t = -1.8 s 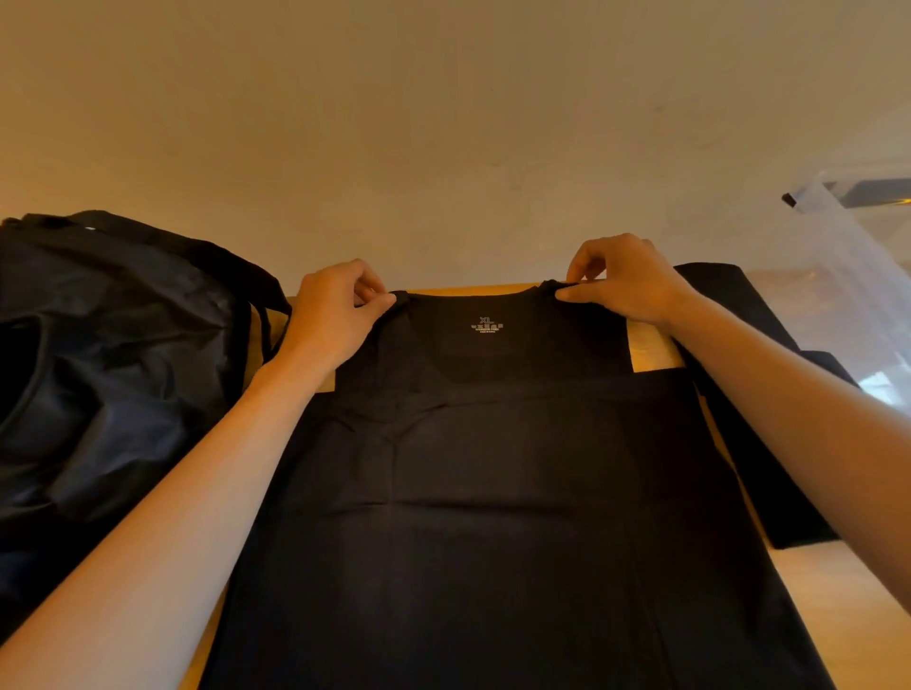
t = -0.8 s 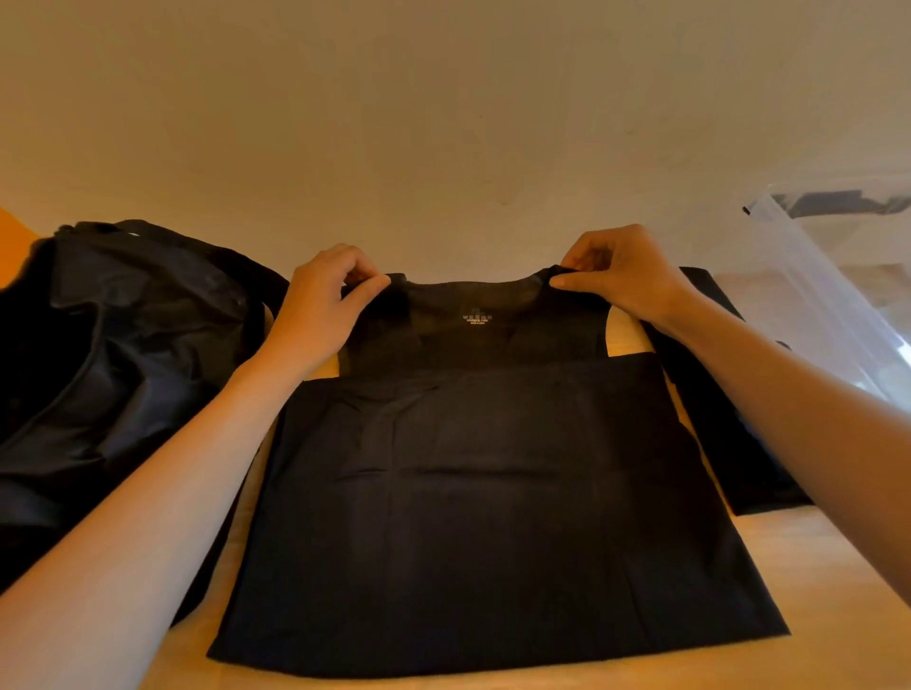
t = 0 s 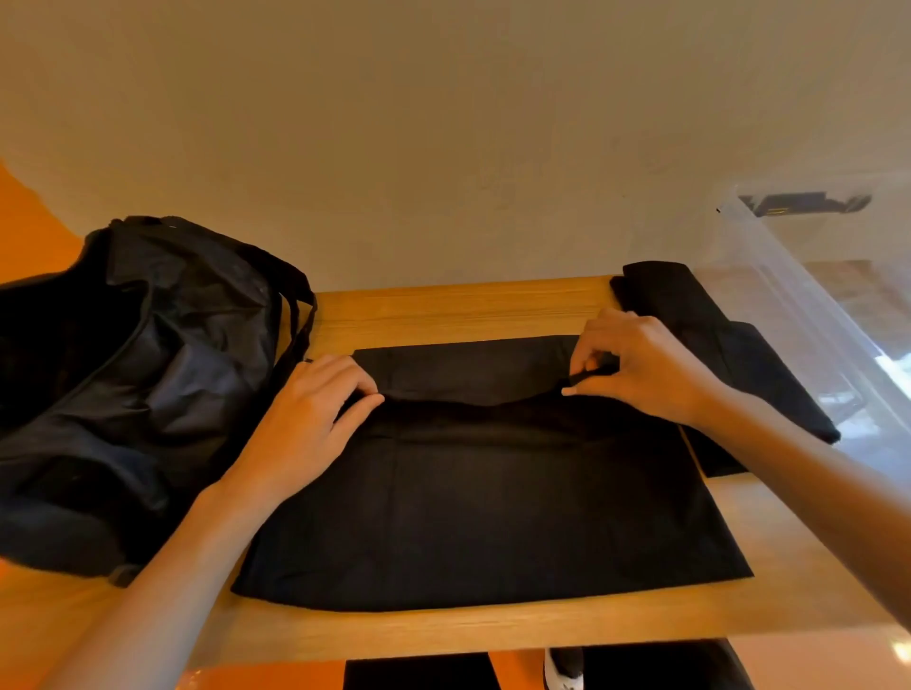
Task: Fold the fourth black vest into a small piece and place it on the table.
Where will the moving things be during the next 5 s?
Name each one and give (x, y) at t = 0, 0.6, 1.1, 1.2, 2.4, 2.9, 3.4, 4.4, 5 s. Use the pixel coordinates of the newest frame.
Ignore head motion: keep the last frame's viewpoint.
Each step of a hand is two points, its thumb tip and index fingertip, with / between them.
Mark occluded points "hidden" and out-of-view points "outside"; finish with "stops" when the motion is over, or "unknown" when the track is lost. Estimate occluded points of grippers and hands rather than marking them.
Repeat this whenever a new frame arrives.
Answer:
left hand: (382, 393)/(376, 398) (410, 411)/(409, 365) (437, 430)/(431, 369) (455, 420)/(443, 363) (394, 506)/(339, 443) (415, 484)/(360, 405) (440, 452)/(401, 378) (614, 416)/(631, 360) (429, 489)/(411, 414)
right hand: (567, 391)/(572, 376) (562, 437)/(569, 428) (540, 413)/(554, 383) (480, 410)/(499, 351) (325, 409)/(313, 367) (466, 394)/(485, 339) (572, 468)/(604, 396) (620, 549)/(660, 482) (513, 445)/(535, 374)

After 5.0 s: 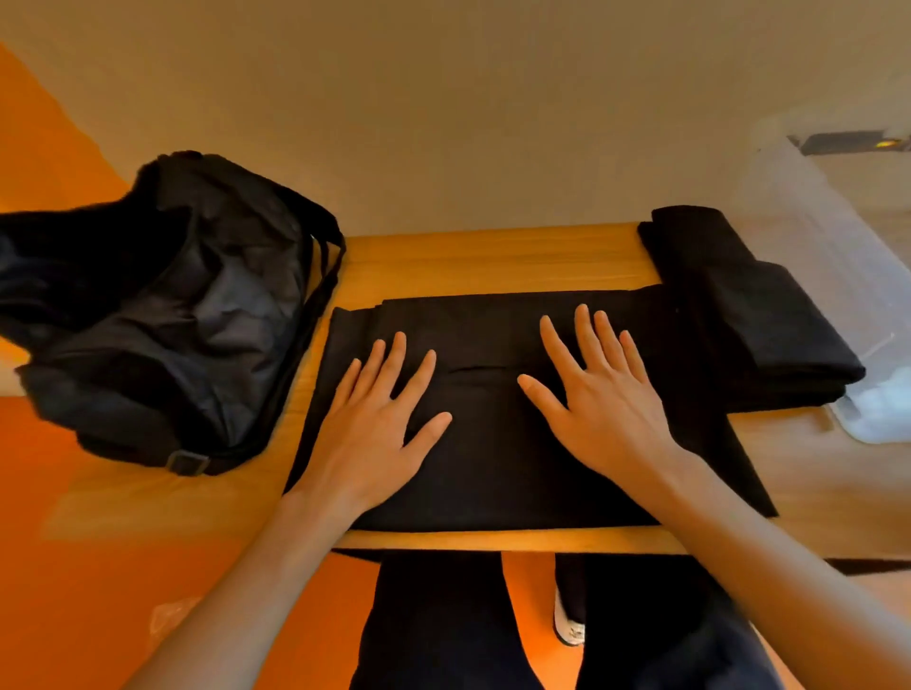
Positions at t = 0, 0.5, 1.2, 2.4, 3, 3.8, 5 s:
black vest: (510, 410) (510, 410) (504, 443) (502, 413) (500, 386) (499, 371) (490, 380)
left hand: (444, 410)/(430, 345) (386, 550)/(397, 445) (312, 541)/(339, 512) (275, 414)/(274, 397) (298, 345)/(298, 333) (313, 316)/(310, 319) (411, 426)/(382, 357)
right hand: (526, 375)/(551, 311) (670, 525)/(664, 442) (735, 569)/(716, 531) (749, 399)/(737, 385) (705, 324)/(701, 315) (665, 303)/(666, 299) (525, 421)/(541, 349)

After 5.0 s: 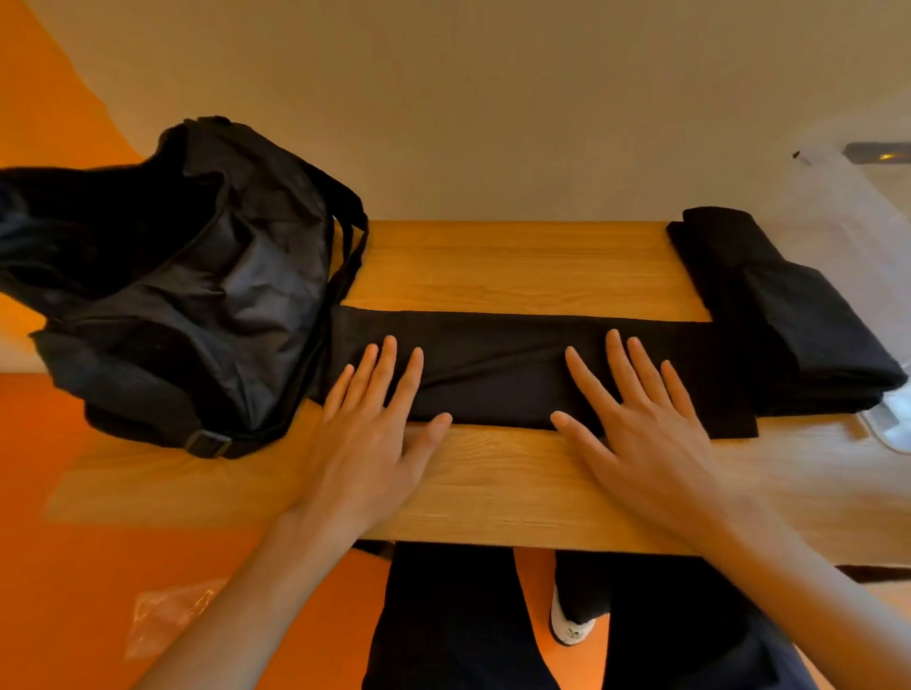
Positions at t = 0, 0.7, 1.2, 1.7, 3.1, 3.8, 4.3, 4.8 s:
black vest: (524, 370) (536, 405) (538, 403) (546, 409) (537, 401) (547, 398) (549, 395) (558, 403)
left hand: (443, 413)/(411, 342) (476, 440)/(466, 379) (500, 473)/(491, 396) (496, 473)/(489, 397) (424, 421)/(406, 368) (361, 372)/(347, 331) (344, 363)/(340, 361) (391, 347)/(378, 325)
right hand: (561, 413)/(577, 341) (389, 296)/(393, 281) (364, 306)/(363, 287) (350, 375)/(358, 365) (381, 302)/(367, 293) (385, 290)/(381, 294) (395, 288)/(389, 292) (407, 271)/(394, 253)

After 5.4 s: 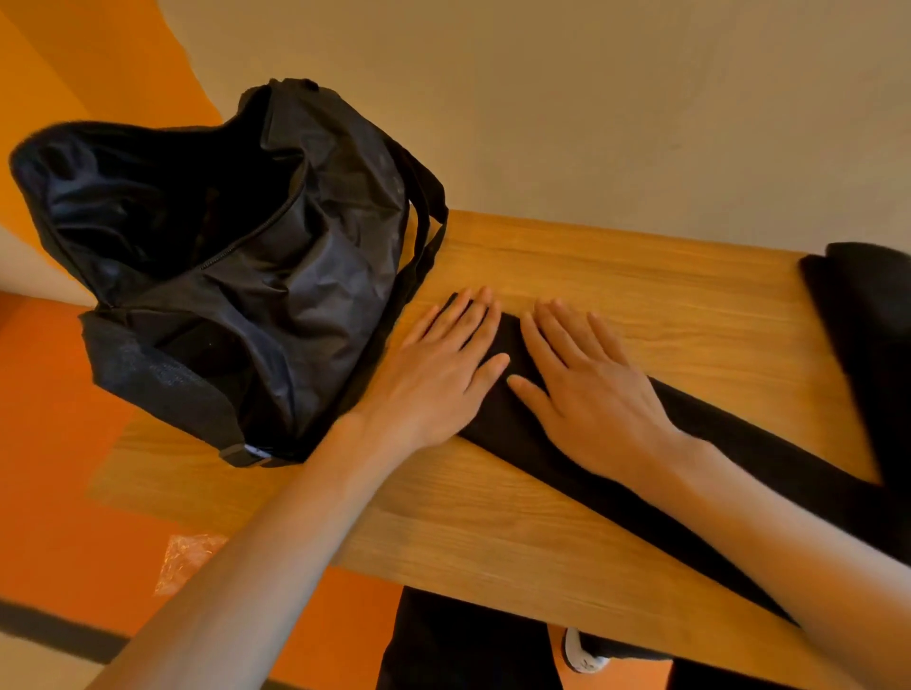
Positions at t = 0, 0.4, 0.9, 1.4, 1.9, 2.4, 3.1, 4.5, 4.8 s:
black vest: (641, 452) (641, 452) (641, 452) (639, 449) (624, 451) (619, 458) (638, 422) (667, 423) (667, 426)
left hand: (504, 352)/(496, 294) (527, 326)/(511, 259) (526, 361)/(484, 279) (695, 545)/(683, 439) (644, 449)/(583, 351) (664, 421)/(629, 328) (692, 385)/(694, 301) (614, 619)/(642, 597) (617, 631)/(632, 607)
right hand: (515, 367)/(526, 306) (595, 407)/(634, 331) (771, 542)/(810, 452) (792, 565)/(814, 475) outside/(905, 614) (754, 583)/(717, 485) (686, 542)/(736, 454) (789, 680)/(755, 622) (781, 679)/(754, 620)

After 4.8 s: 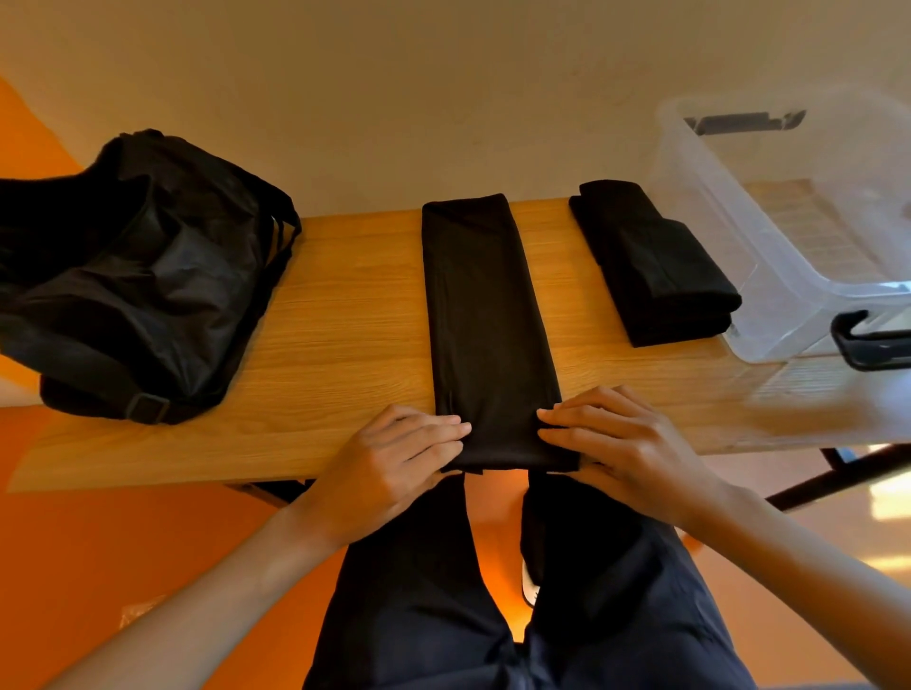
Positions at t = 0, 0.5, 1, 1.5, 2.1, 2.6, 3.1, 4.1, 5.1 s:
black vest: (488, 331) (486, 333) (479, 316) (480, 293) (479, 292) (478, 290) (478, 289) (474, 280) (473, 280)
left hand: (450, 461)/(461, 444) (450, 460)/(456, 448) (453, 389)/(448, 389) (442, 300)/(441, 321) (452, 307)/(443, 310) (436, 321)/(426, 318) (437, 329)/(429, 312) (435, 308)/(423, 297) (457, 342)/(445, 295)
right hand: (559, 456)/(541, 428) (558, 453)/(542, 433) (547, 388)/(542, 377) (529, 306)/(535, 320) (517, 294)/(522, 318) (513, 303)/(525, 317) (516, 302)/(543, 333) (510, 282)/(534, 309) (491, 334)/(499, 289)

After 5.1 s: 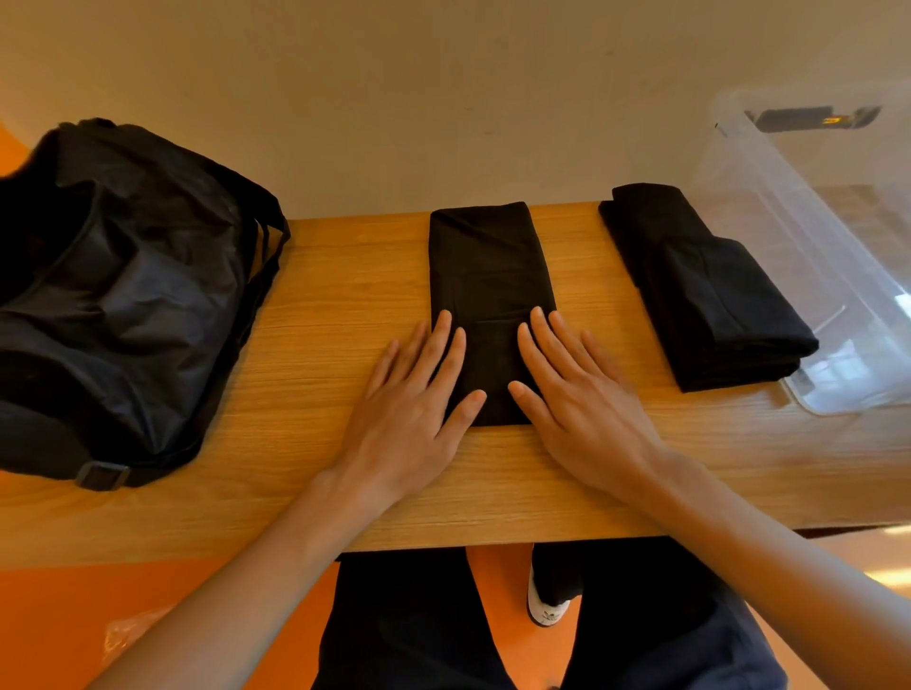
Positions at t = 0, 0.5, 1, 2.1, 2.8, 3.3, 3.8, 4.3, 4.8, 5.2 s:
left hand: (478, 389)/(462, 325) (447, 263)/(440, 237) (451, 214)/(442, 212) (446, 198)/(447, 203) (447, 199)/(442, 196) (452, 221)/(446, 200) (441, 188)/(452, 191) (444, 180)/(449, 194) (466, 181)/(477, 178) (460, 190)/(455, 204)
right hand: (519, 380)/(525, 319) (526, 251)/(539, 229) (498, 212)/(518, 221) (519, 193)/(523, 199) (523, 195)/(538, 203) (445, 202)/(450, 204) (450, 192)/(450, 178) (458, 192)/(470, 168) (481, 187)/(482, 194) (495, 184)/(509, 200)

